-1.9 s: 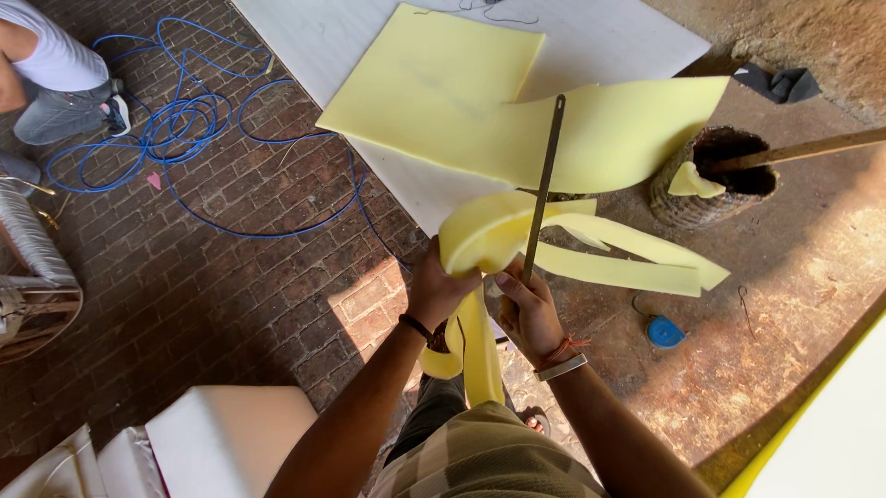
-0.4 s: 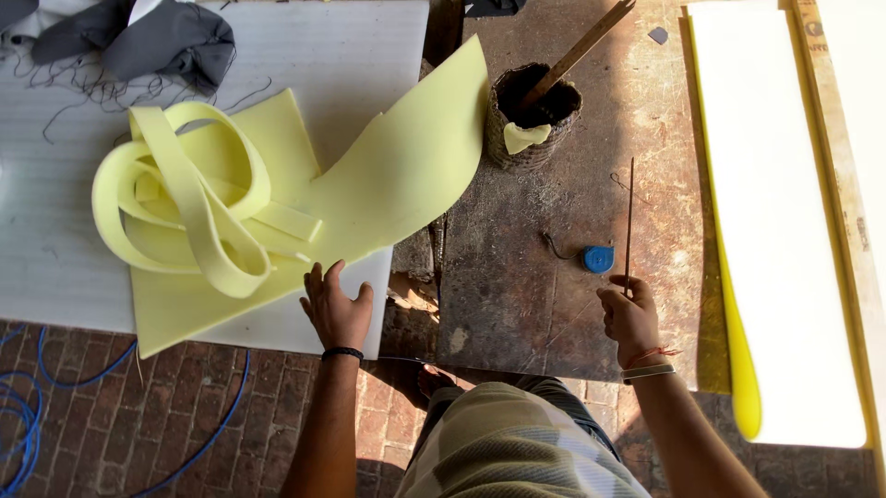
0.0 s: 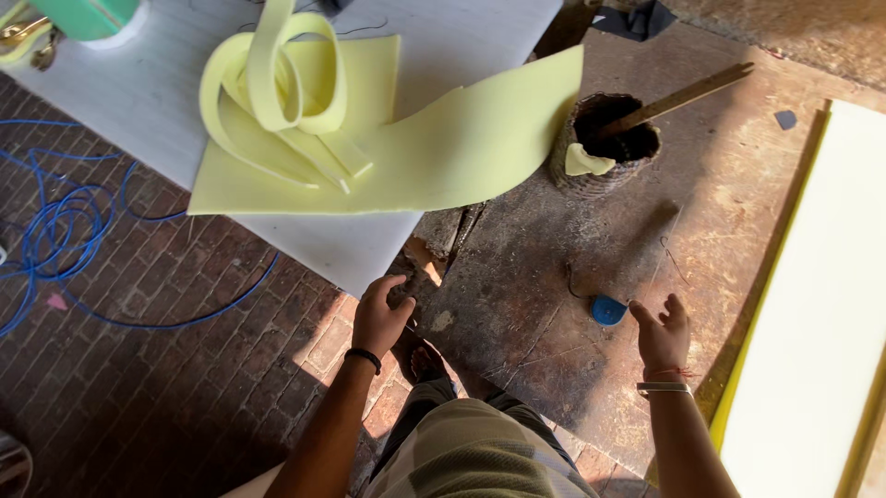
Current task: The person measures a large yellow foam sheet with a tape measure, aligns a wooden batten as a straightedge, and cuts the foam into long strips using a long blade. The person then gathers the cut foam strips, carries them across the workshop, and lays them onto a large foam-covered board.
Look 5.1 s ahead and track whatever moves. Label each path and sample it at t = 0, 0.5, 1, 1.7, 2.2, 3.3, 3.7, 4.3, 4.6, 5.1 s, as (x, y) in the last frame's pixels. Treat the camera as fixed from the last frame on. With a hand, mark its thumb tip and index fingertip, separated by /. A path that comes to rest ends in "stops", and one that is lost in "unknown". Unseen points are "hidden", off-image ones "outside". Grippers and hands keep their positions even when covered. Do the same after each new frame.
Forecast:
yellow foam sheet offcut: (395, 152) (395, 152) (406, 172) (349, 132) (390, 149) stops
glue spray gun: hidden hidden hidden (525, 203) (552, 170) (583, 221) (522, 202) (337, 136) (321, 111) (310, 63)
blue air hose: (66, 235) (66, 235) (66, 235) (66, 235) (66, 235) (230, 274) (232, 265) (173, 291) (172, 274) (64, 229)
left hand: (409, 300)/(400, 279) (398, 275)/(392, 262) (460, 242)/(474, 203) (416, 142)/(422, 99) (443, 241)/(437, 203) (438, 411)/(445, 397) (385, 423)/(377, 417) (273, 358)/(274, 350) (249, 293)/(256, 285) (279, 112)/(262, 111)
right hand: (634, 305)/(660, 291) (498, 216)/(517, 206) (524, 213)/(541, 204) (490, 237)/(521, 243) (497, 225)/(522, 213) (519, 260)/(531, 250) (474, 255)/(486, 235) (309, 193)/(323, 177) (294, 167)/(311, 151) (279, 108)/(296, 90)

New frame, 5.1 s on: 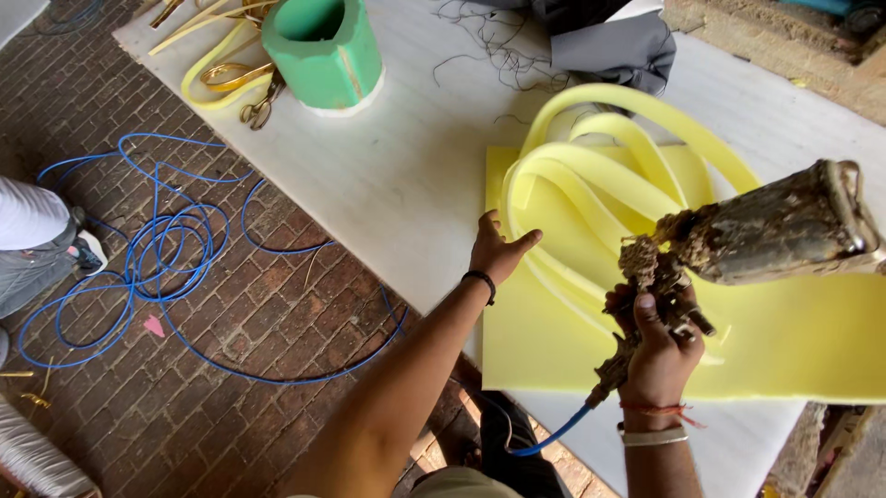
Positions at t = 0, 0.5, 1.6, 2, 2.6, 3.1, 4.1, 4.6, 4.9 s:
bundle of yellow foam strips: (609, 194) (621, 185) outside outside outside outside outside outside outside
glue spray gun: (720, 256) (695, 247) (159, 120) (64, 61) outside outside outside outside outside
left hand: (534, 236)/(491, 217) (528, 201)/(515, 170) outside outside outside outside outside outside outside
right hand: (644, 297)/(659, 269) (615, 296)/(629, 272) (160, 167)/(165, 148) (78, 121)/(82, 106) outside outside outside outside outside

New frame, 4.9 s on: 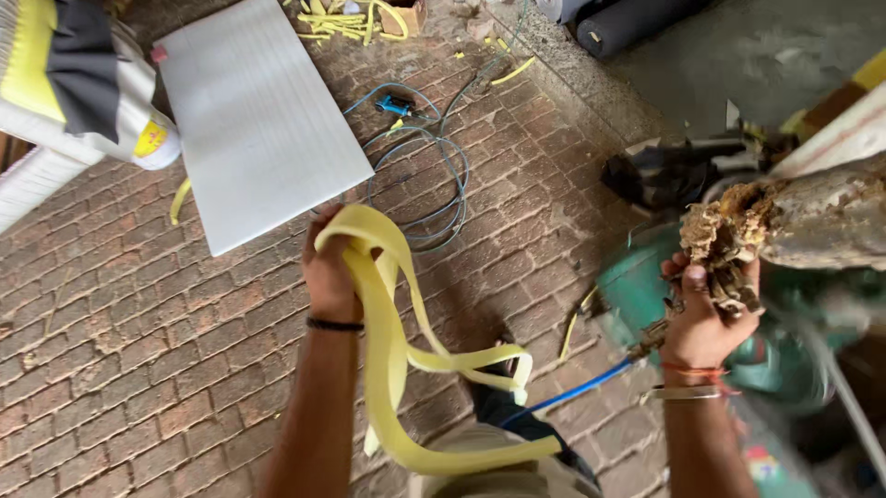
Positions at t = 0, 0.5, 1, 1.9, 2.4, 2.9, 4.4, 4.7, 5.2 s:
bundle of yellow foam strips: (390, 325) (445, 166) (557, 60) (744, 4) outside (811, 35) (742, 129) stops
glue spray gun: (768, 232) (754, 9) outside outside outside outside outside outside outside
left hand: (346, 232)/(344, 215) outside outside outside outside outside outside outside outside
right hand: (699, 272)/(724, 248) (691, 13)/outside outside outside outside outside outside outside outside

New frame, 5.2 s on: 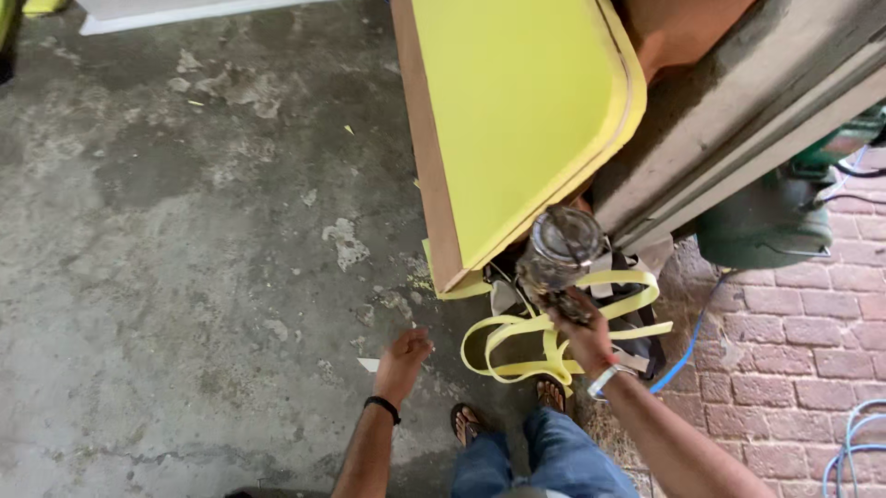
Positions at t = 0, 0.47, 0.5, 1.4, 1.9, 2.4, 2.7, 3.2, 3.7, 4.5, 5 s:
glue spray gun: (558, 260) (590, 276) (589, 276) (567, 274) (570, 256) (570, 256) hidden hidden hidden hidden hidden
large foam-covered board: (515, 118) (515, 118) (515, 118) (515, 118) (515, 118) (502, 48) (477, 65) (459, 59) (449, 5) outside outside
left hand: (431, 343)/(425, 335) (508, 330)/(507, 323) (509, 329)/(507, 322) (509, 308)/(509, 297) (509, 267)/(508, 258) (420, 278)/(418, 268) (387, 217)/(395, 215) (293, 153)/(305, 153) (300, 14)/(313, 19) outside outside
right hand: (552, 314)/(563, 290) (582, 300)/(589, 291) (580, 299)/(586, 290) (555, 288)/(566, 291) (681, 115)/(689, 105) (579, 98)/(619, 64) (525, 110)/(570, 73) (477, 49)/(543, 28) (439, 18)/(495, 13) outside outside

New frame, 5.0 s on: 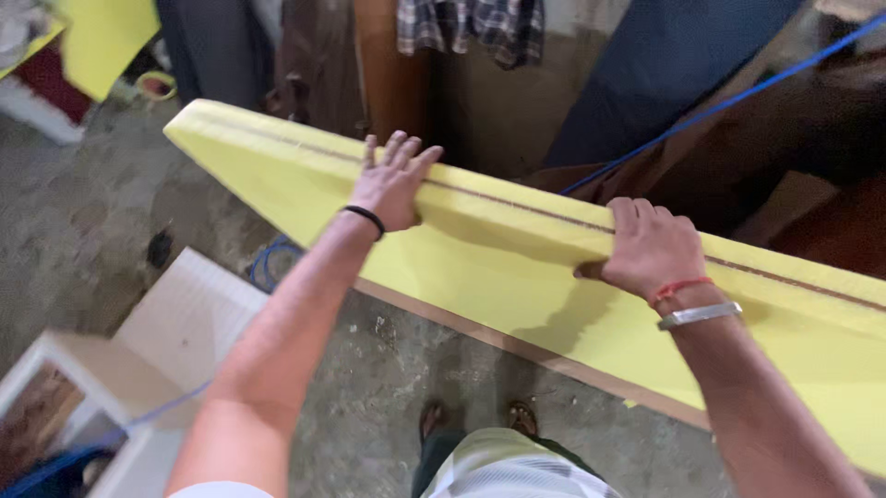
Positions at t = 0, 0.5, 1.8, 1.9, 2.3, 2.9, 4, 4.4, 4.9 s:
large foam-covered board: (540, 270) (503, 299) outside outside outside outside outside outside outside
left hand: (420, 227)/(439, 148) (377, 266)/(384, 253) outside outside outside unknown
right hand: (572, 272)/(619, 218) (592, 335)/(618, 336) outside outside outside outside outside outside outside

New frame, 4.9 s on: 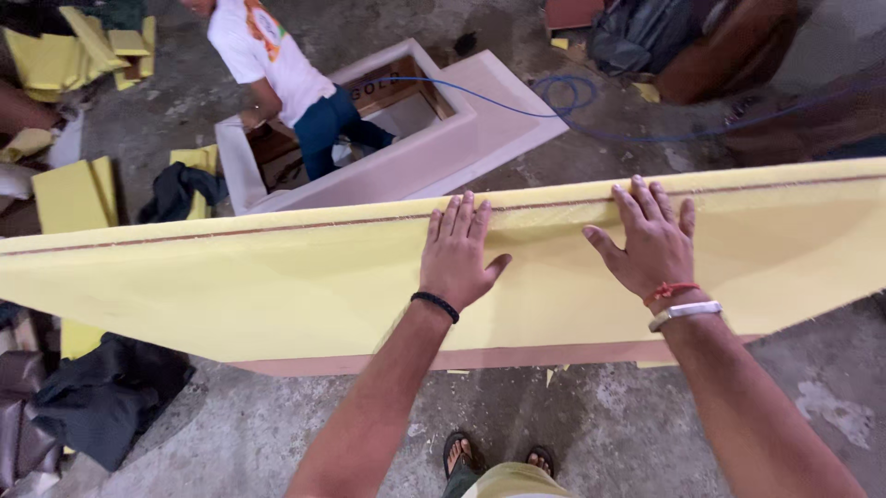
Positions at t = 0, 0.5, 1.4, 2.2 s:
large foam-covered board: (471, 277) (476, 277) (683, 266) (736, 227)
left hand: (504, 259)/(482, 201) (520, 267)/(499, 204) (644, 227)/(605, 190) (854, 198)/(806, 147)
right hand: (585, 232)/(618, 185) (599, 248)/(631, 192) (880, 235)/outside outside

